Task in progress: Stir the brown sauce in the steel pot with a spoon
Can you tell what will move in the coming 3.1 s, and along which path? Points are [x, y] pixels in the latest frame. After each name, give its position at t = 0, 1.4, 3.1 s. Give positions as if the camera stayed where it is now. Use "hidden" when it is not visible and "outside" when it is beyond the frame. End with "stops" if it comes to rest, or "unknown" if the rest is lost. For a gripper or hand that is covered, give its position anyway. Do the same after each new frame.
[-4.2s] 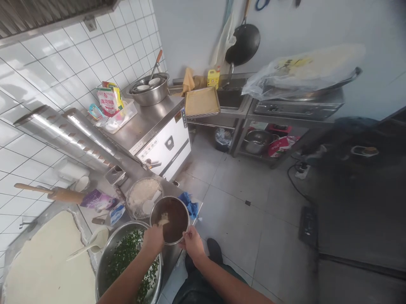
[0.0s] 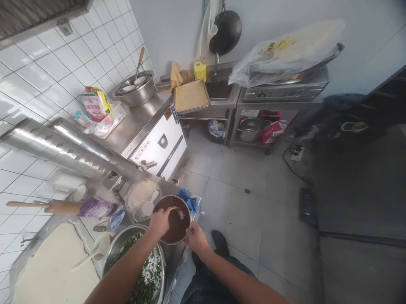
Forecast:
pale wooden stirring spoon: [171, 209] [164, 217] [172, 217]

